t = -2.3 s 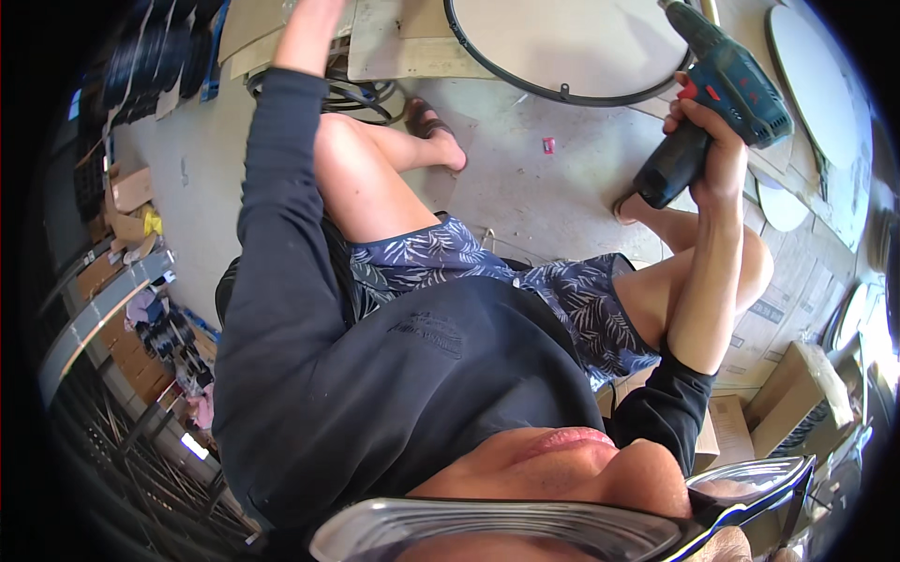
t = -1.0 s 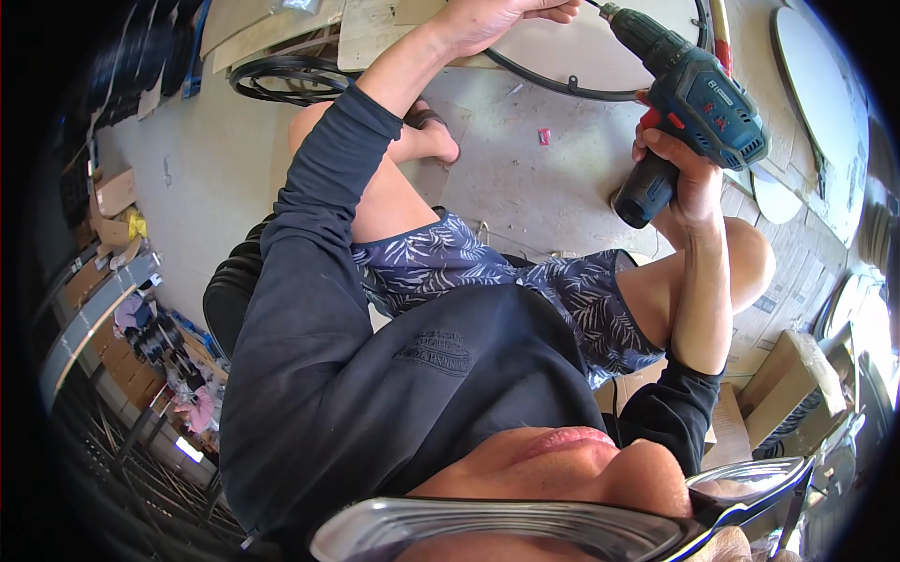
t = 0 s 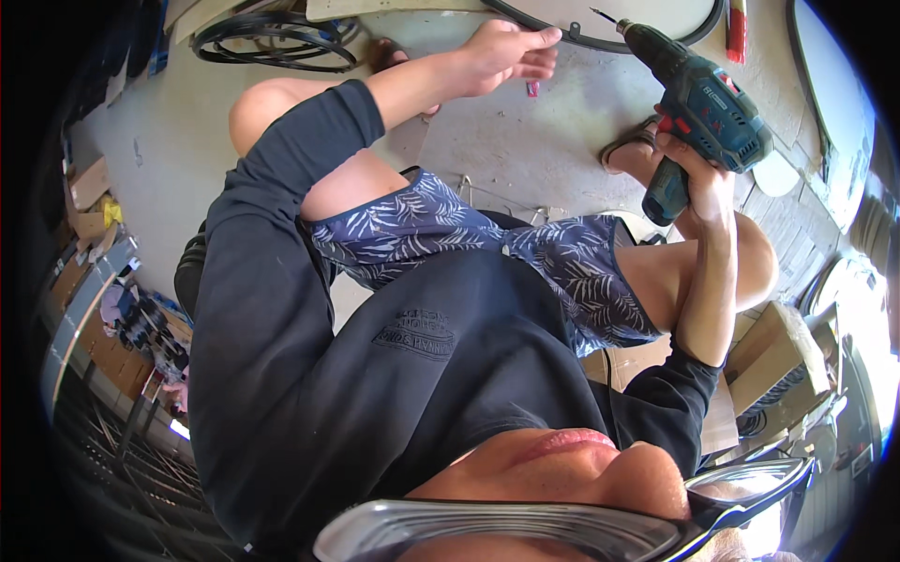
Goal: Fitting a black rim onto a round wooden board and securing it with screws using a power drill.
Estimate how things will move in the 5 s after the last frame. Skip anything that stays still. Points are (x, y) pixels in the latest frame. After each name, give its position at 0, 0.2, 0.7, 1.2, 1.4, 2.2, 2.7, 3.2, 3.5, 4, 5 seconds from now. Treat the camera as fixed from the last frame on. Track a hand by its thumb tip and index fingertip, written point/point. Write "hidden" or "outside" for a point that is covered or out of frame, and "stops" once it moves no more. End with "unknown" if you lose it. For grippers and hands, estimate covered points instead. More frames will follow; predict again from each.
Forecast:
teal cordless power drill: (706, 107) (698, 107) (676, 101) (670, 96) (671, 85) (607, 20) (618, 19) (745, 78) (805, 95) (801, 154) (801, 154)
round wooden board with black rim: (612, 11) (612, 11) (624, 17) (625, 18) (623, 17) (622, 4) (620, 5) outside outside outside outside
small screw: (598, 13) (594, 20) (576, 35) (577, 35) (572, 32) (587, 30) (586, 30) hidden hidden hidden hidden
left hand: (555, 35)/(549, 47) (556, 28)/(556, 37) (557, 31)/(554, 25) (561, 32)/(559, 28) (560, 31)/(559, 31) (584, 32)/(579, 39) (581, 32)/(576, 36) (562, 12)/(559, 19) outside/(491, 10) outside unknown
right hand: (665, 141)/(666, 119) (663, 145)/(663, 124) (653, 145)/(651, 127) (651, 136)/(651, 122) (652, 117)/(654, 109) (697, 95)/(695, 66) (697, 93)/(692, 70) (723, 113)/(729, 93) (776, 105)/(794, 100) (766, 71)/(771, 63) unknown

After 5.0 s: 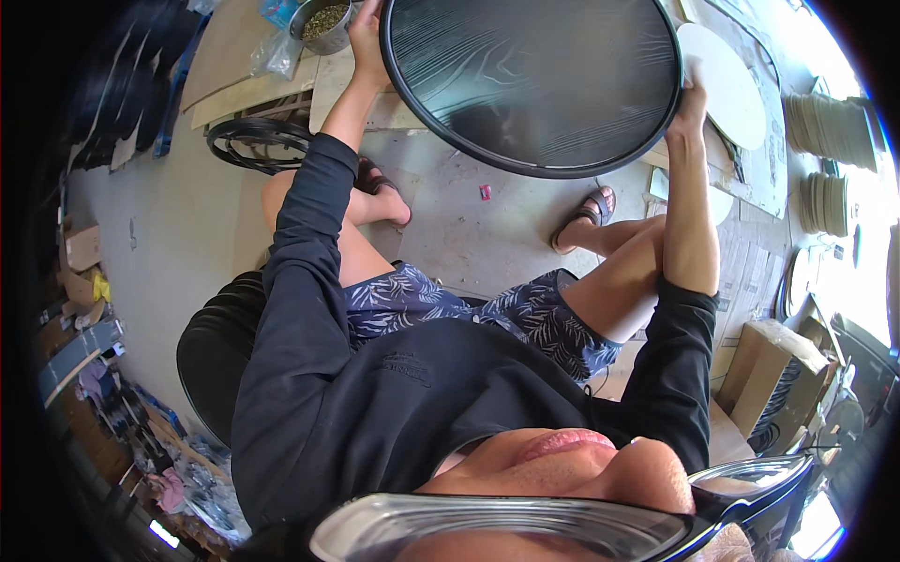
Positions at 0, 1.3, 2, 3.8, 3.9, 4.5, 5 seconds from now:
round wooden board with black rim: (532, 67) (520, 50) (244, 362) (244, 408) stops
left hand: (389, 5)/outside (354, 6)/(412, 7) (231, 465)/(224, 440) (425, 302)/(441, 241) (429, 279)/(531, 231) (364, 332)/(360, 322) (385, 329)/(390, 321)
right hand: (688, 62)/(653, 42) (664, 61)/(626, 47) (570, 18)/(528, 16) (535, 285)/(464, 230) (584, 255)/(554, 189) (468, 340)/(456, 292) (470, 260)/(468, 233)

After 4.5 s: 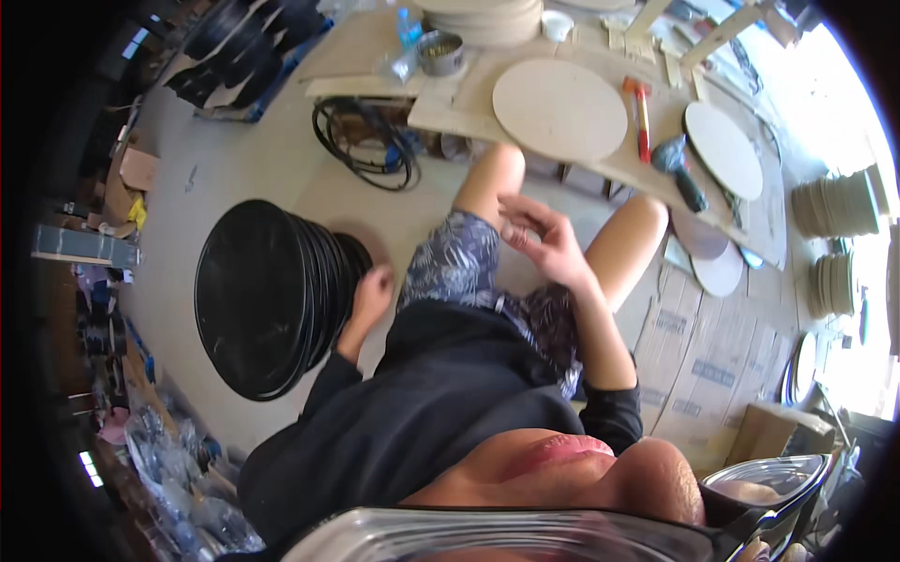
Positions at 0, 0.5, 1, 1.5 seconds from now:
left hand: (393, 285)/(393, 275) (410, 297)/(416, 293) (405, 289)/(407, 282) (359, 325)/(357, 321)
right hand: (504, 236)/(503, 202) (512, 216)/(513, 206) (502, 219)/(506, 206) (505, 220)/(508, 207)

